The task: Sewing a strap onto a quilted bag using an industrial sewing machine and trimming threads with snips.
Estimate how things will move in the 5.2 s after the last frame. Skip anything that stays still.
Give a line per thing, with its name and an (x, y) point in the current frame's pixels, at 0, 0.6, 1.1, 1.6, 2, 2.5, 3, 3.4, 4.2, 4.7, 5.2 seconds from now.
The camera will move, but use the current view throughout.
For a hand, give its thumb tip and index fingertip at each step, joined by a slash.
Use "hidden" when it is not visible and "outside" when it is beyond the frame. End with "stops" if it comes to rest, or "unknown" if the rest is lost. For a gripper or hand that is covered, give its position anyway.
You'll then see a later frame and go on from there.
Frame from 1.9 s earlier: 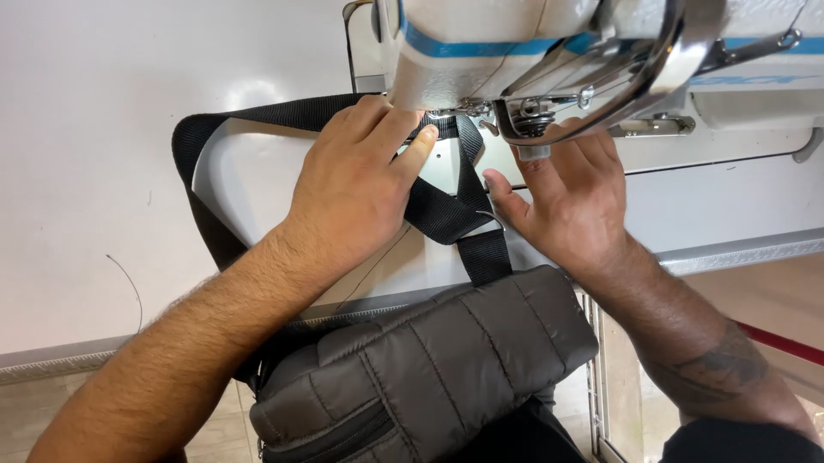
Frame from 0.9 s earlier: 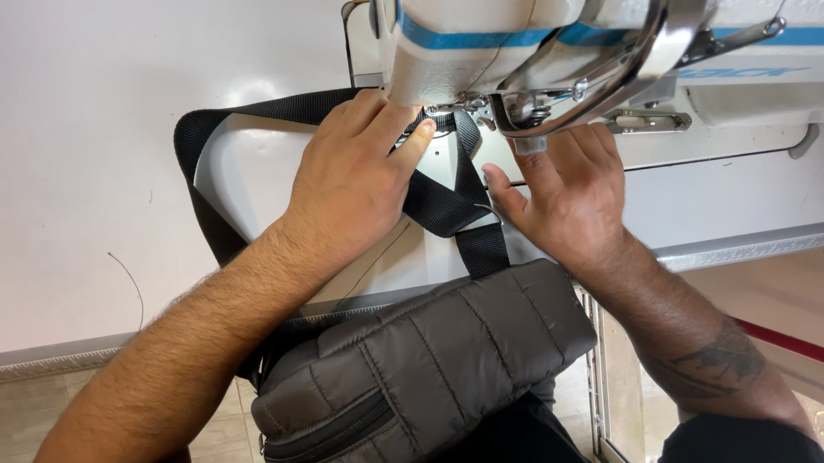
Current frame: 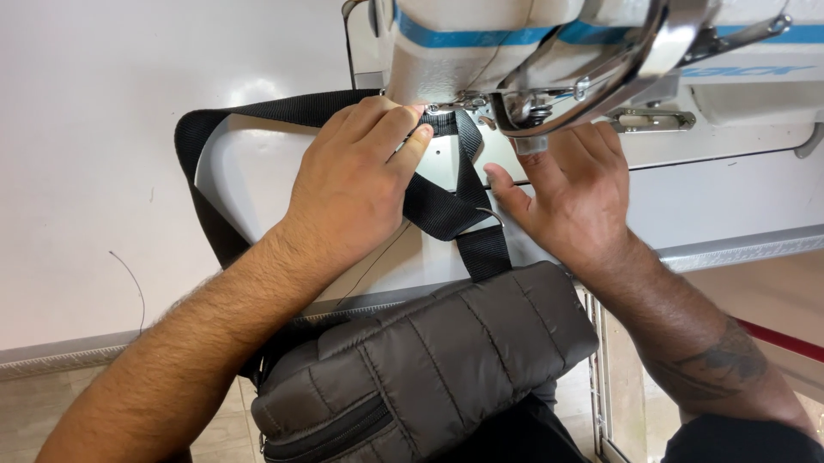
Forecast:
grey quilted bag with black straps: (425, 361) (425, 358) (426, 353) (425, 352) (425, 352) (424, 353) (426, 357) (428, 344) (430, 334) stops
left hand: (394, 148)/(421, 126) (400, 139)/(420, 118) (395, 130)/(418, 115) (388, 128)/(414, 111) (389, 126)/(412, 110) (396, 128)/(416, 118) (393, 129)/(414, 111) (404, 126)/(410, 115) stops
right hand: (489, 165)/(510, 115) (492, 163)/(514, 119) (493, 162)/(512, 118) (489, 161)/(511, 122) (490, 160)/(511, 120) (490, 161)/(509, 115) (494, 161)/(516, 132) (499, 160)/(519, 147) (506, 155)/(521, 136) stops

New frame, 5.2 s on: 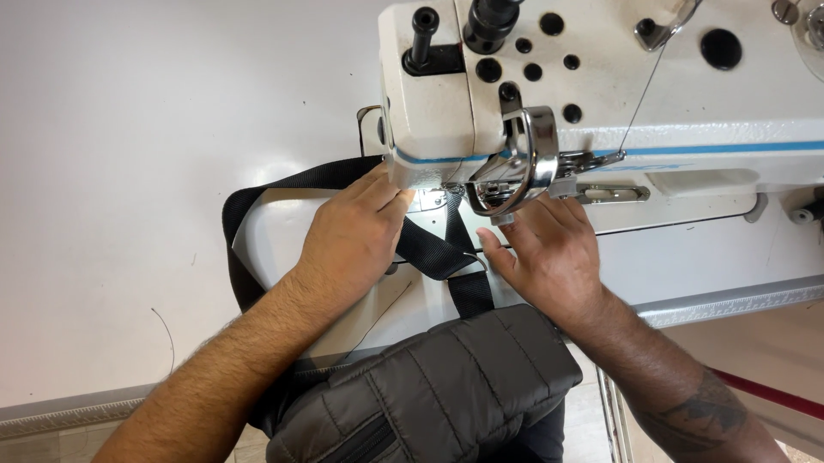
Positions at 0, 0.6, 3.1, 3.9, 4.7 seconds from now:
grey quilted bag with black straps: (427, 386) (424, 385) (414, 454) (425, 447) (411, 457)
metal thread snips: (608, 194) (608, 194) (608, 194) (441, 295) (432, 258)
left hand: (399, 205)/(403, 193) (399, 203)/(405, 193) (386, 332)/(388, 308) (398, 268)/(397, 269) (399, 248)/(390, 253)
right hand: (485, 225)/(496, 211) (487, 223)/(497, 209) outside (452, 303)/(428, 299) (419, 270)/(429, 250)

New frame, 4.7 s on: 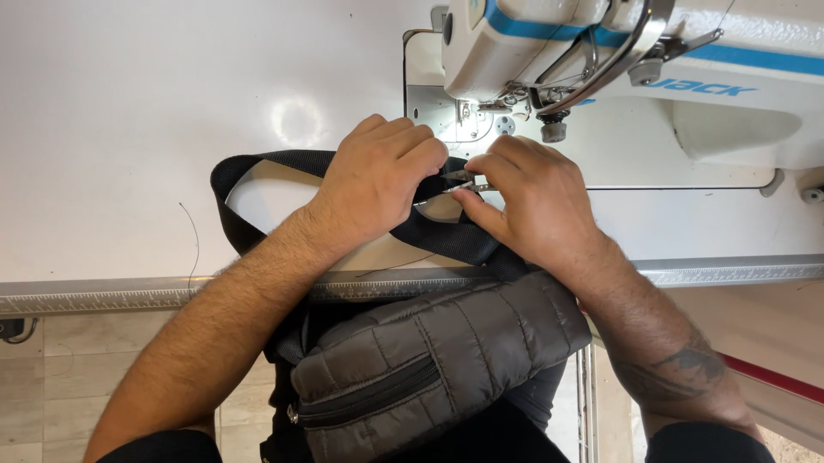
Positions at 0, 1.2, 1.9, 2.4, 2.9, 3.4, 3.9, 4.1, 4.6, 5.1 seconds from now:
grey quilted bag with black straps: (435, 356) (439, 358) (449, 350) (442, 351) (440, 362) (434, 364) (430, 361) (431, 364) (426, 368) (416, 364)
metal thread snips: (466, 184) (534, 186) (461, 216) (443, 238) (494, 254) (465, 248) (472, 237) (455, 241) (444, 240) (432, 219)
left hand: (445, 158)/(433, 166) (423, 202)/(415, 170) (424, 275)/(418, 281) (399, 280)/(401, 292) (423, 229)/(421, 213) (405, 238)/(389, 236) (389, 203)/(374, 213) (385, 216)/(376, 221) (377, 220)/(374, 226) (391, 214)/(393, 219)
right hand: (457, 188)/(470, 170) (499, 188)/(512, 178) (471, 203)/(461, 220) (451, 227)/(449, 242) (479, 261)/(471, 244) (449, 252)/(445, 242) (455, 250)/(456, 229) (441, 250)/(446, 230) (436, 248)/(437, 232) (421, 222)/(440, 209)

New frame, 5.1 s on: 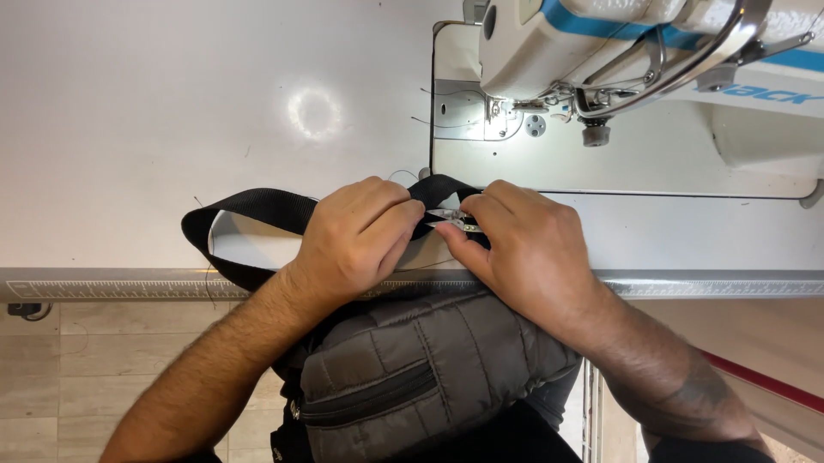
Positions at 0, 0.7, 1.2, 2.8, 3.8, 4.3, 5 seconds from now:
grey quilted bag with black straps: (435, 368) (449, 367) (454, 378) hidden outside (369, 393) outside
metal thread snips: (457, 220) (615, 181) (633, 203) stops
left hand: (416, 214)/(417, 218) (377, 228)/(381, 203) (234, 360)/(260, 339) unknown
right hand: (446, 223)/(465, 210) (606, 178)/(622, 165) (635, 349)/(611, 285) outside (595, 458)/(585, 443) (503, 436)/(512, 421) outside

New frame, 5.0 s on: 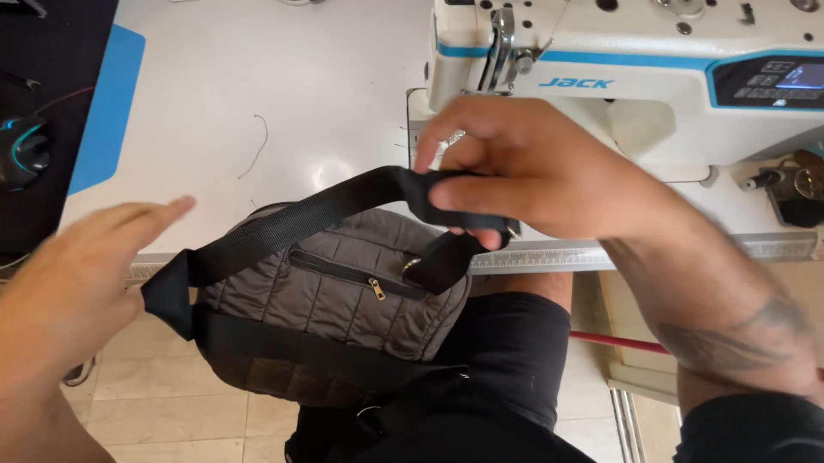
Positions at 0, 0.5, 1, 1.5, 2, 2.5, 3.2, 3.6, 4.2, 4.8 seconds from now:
grey quilted bag with black straps: (335, 302) (333, 319) (347, 303) (340, 296) (332, 295) (319, 300) (337, 285) (341, 284) (339, 288) (353, 289)
left hand: (165, 288)/(191, 202) (398, 258)/(359, 73) (338, 321)/(374, 199) (380, 321)/(391, 309) (375, 323)/(393, 308) (384, 311)/(397, 294) (411, 317)/(403, 291) (417, 307)/(410, 282) (414, 288)/(429, 279) (457, 268)/(440, 233)
right hand: (441, 201)/(437, 178) (382, 175)/(351, 128) (422, 294)/(427, 281) (423, 353)/(415, 286) (449, 309)/(427, 319) (429, 294)/(421, 308) (427, 318)/(421, 281) (432, 312)/(419, 286) (421, 278)/(423, 272) (468, 218)/(478, 214)

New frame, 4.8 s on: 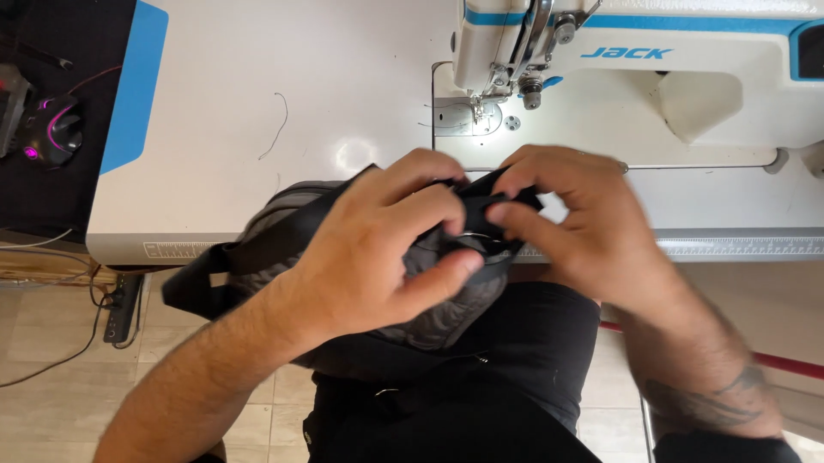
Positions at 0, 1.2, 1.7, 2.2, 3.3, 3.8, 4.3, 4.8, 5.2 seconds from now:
grey quilted bag with black straps: (367, 277) (448, 361) (451, 326) (457, 300) (469, 267) (466, 284) (470, 268) (478, 274) (471, 279)
left hand: (475, 264)/(457, 226) (390, 303)/(399, 293) (474, 185)/(482, 138) (403, 176)/(436, 150) (438, 202)/(448, 175) (468, 195)/(464, 145) (468, 206)/(479, 113) (368, 198)/(373, 114) (355, 209)/(334, 148)
right hand: (490, 208)/(502, 203) (462, 181)/(452, 184) (485, 165)/(481, 162) (490, 162)/(487, 162) (483, 217)/(492, 219) (493, 179)/(499, 162) (482, 170)/(483, 161) (500, 174)/(503, 169) (503, 174)/(509, 169)

